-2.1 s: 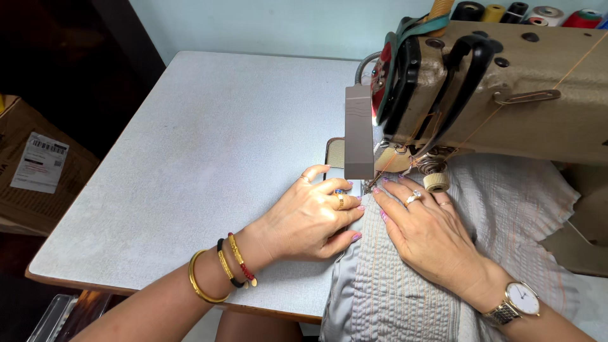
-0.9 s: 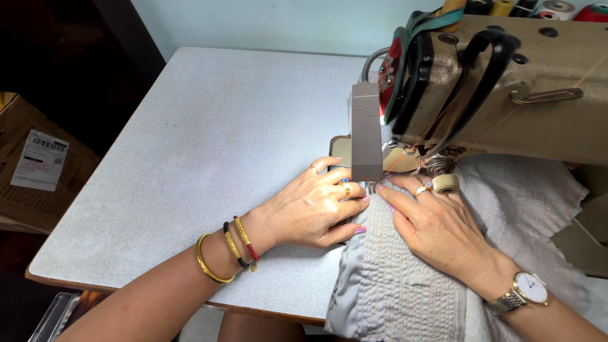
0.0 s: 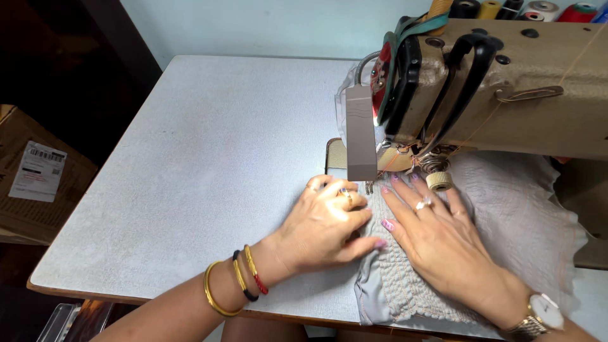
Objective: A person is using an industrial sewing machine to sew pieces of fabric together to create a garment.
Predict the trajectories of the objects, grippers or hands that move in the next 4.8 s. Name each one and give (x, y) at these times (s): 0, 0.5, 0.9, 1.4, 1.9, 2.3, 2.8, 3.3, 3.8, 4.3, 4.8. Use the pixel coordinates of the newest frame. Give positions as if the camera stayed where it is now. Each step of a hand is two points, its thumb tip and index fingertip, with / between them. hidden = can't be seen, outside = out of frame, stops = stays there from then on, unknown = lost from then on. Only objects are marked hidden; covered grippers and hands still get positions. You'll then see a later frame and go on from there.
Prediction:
light grey shirred fabric garment piece: (475, 195) (477, 190) (479, 182) (482, 175) (484, 172) (478, 174) (479, 171) (477, 168) (481, 168) (495, 171) (259, 126)
left hand: (384, 244)/(361, 221) (384, 251)/(351, 211) (373, 232)/(361, 188) (371, 211)/(350, 182) (365, 183)/(355, 164) (363, 223)/(362, 210) (362, 215)/(357, 195) (362, 202)/(356, 185) (362, 173)/(356, 166) (373, 138)/(363, 119) (314, 178)/(278, 179)
right hand: (390, 228)/(385, 193) (393, 220)/(387, 182) (394, 207)/(389, 176) (381, 178)/(386, 167) (386, 172)/(393, 167) (392, 203)/(387, 178) (391, 196)/(388, 176) (382, 178)/(386, 167) (374, 166)/(381, 162) (415, 163)/(426, 183) (398, 206)/(380, 195)

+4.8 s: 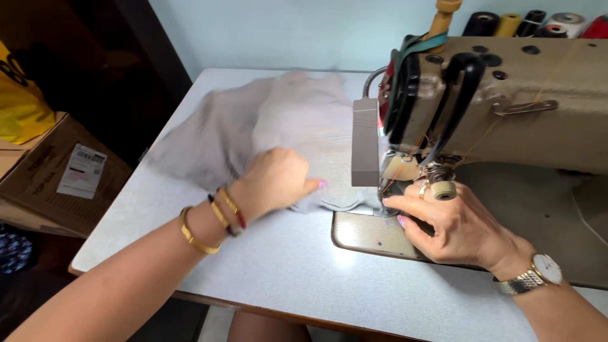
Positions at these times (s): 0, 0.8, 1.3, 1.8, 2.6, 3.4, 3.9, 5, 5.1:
light grey shirred fabric garment piece: (275, 133) (259, 213) (267, 213) (266, 213) (265, 214) (262, 230) (265, 222) (267, 219) (269, 214)
left hand: (325, 184)/(291, 183) (366, 290)/(379, 222) (376, 303)/(384, 226) (374, 306)/(383, 218) (377, 272)/(383, 205) (387, 275)/(393, 224) (391, 252)/(397, 204) (380, 235)/(388, 209) (381, 229)/(389, 206)
right hand: (405, 213)/(387, 202) (413, 214)/(390, 211) (412, 215)/(396, 212) (417, 213)/(397, 211) (422, 201)/(397, 189) (420, 201)/(394, 191) (426, 194)/(402, 198) (418, 204)/(393, 195) (419, 202)/(394, 193)

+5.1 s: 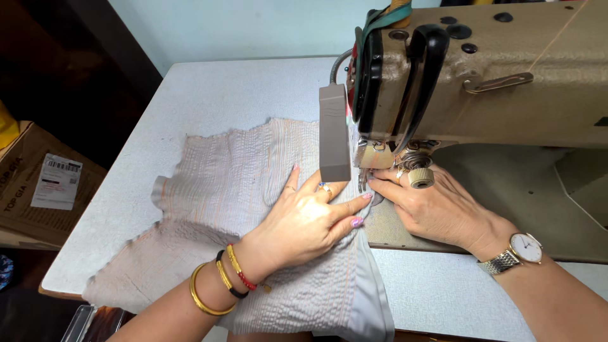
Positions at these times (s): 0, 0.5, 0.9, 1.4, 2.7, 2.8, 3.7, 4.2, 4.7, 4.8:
light grey shirred fabric garment piece: (242, 217) (247, 212) (252, 208) (256, 204) (259, 185) (260, 179) (263, 181) (268, 174) (272, 165) (273, 162)
left hand: (360, 223)/(368, 197) (360, 240)/(357, 202) (363, 223)/(352, 188) (368, 209)/(353, 177) (353, 208)/(353, 192) (353, 204)/(351, 188) (356, 281)/(370, 236) (357, 258)/(374, 220) (363, 235)/(379, 202) (362, 231)/(378, 195)
right hand: (398, 191)/(372, 183) (392, 198)/(369, 195) (397, 188)/(368, 183) (400, 183)/(363, 172) (399, 204)/(377, 209) (398, 203)/(373, 205) (402, 198)/(375, 194) (401, 186)/(373, 176) (392, 182)/(369, 166) (400, 175)/(378, 174)

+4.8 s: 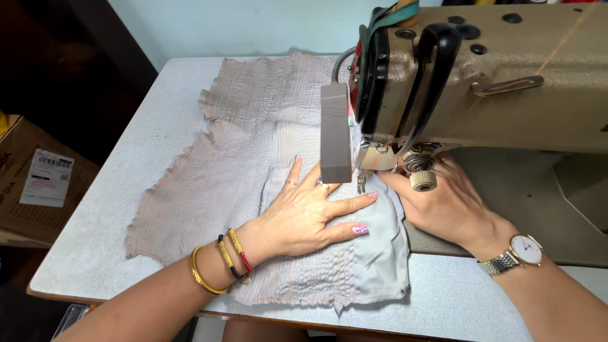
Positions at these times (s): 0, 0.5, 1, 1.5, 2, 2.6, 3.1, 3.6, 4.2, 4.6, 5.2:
light grey shirred fabric garment piece: (271, 161) (270, 155) (269, 144) (272, 136) (275, 124) (280, 117) (281, 108) (257, 134) (273, 258) (342, 287) (425, 308)
left hand: (361, 232)/(377, 197) (349, 262)/(365, 232) (340, 254)/(359, 235) (341, 243)/(359, 229) (342, 221)/(363, 212) (343, 204)/(354, 196) (343, 176)/(339, 169) (280, 169)/(251, 133) (337, 340)/(291, 336) (320, 240)/(337, 202) (367, 265)/(345, 201)
right hand: (400, 177)/(378, 175) (388, 238)/(383, 234) (388, 230)/(379, 219) (388, 213)/(378, 197) (393, 197)/(381, 179) (388, 178)/(390, 176) (395, 166)/(409, 180) (388, 202)/(383, 202) (415, 248)/(378, 218) (385, 247)/(382, 207) (385, 261)/(381, 199)

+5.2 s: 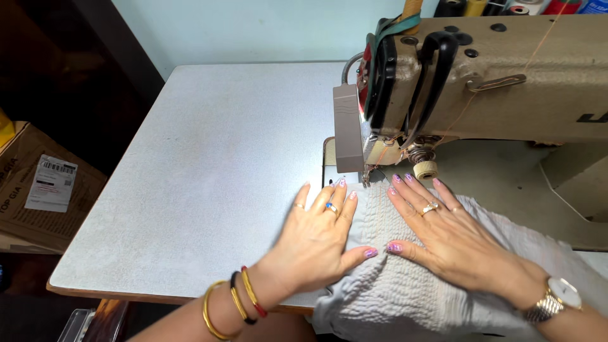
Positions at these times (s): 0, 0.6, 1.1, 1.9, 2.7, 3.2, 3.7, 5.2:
light grey shirred fabric garment piece: (432, 290) (456, 279) (460, 266) (456, 234) (486, 239) (492, 227) (491, 213) (471, 201)
left hand: (377, 252)/(354, 194) (389, 247)/(355, 193) (388, 233)/(353, 179) (384, 197)/(361, 151) (364, 227)/(349, 186) (354, 203)/(353, 169) (352, 184)/(357, 162) (351, 183)/(349, 181)
right hand: (392, 250)/(387, 192) (402, 234)/(388, 182) (403, 212)/(388, 169) (396, 175)/(386, 150) (389, 237)/(396, 189) (392, 215)/(393, 170) (387, 198)/(395, 172) (390, 212)/(385, 176)

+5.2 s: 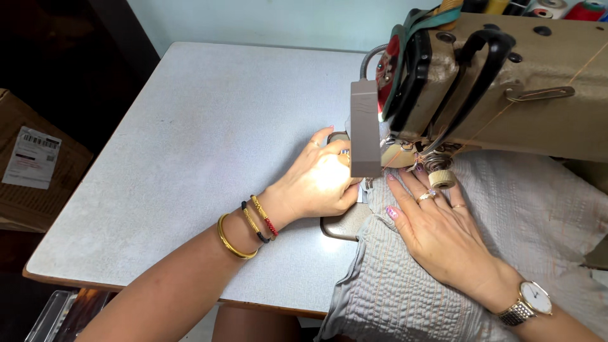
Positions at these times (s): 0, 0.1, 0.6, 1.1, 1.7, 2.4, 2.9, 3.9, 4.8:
light grey shirred fabric garment piece: (480, 211) (480, 212) (481, 208) (483, 202) (476, 207) (479, 197) (486, 185) (476, 184) (476, 177)
left hand: (355, 183)/(353, 180) (365, 192)/(352, 180) (374, 219)/(361, 161) (370, 206)/(371, 158) (356, 245)/(353, 217) (368, 242)/(360, 205) (368, 227)/(365, 196) (373, 241)/(353, 210) (378, 221)/(357, 213)
right hand: (393, 215)/(391, 178) (393, 213)/(390, 176) (396, 205)/(391, 170) (400, 195)/(390, 168) (382, 232)/(386, 185) (391, 214)/(386, 172) (396, 193)/(389, 167) (381, 226)/(384, 181) (391, 201)/(389, 175)

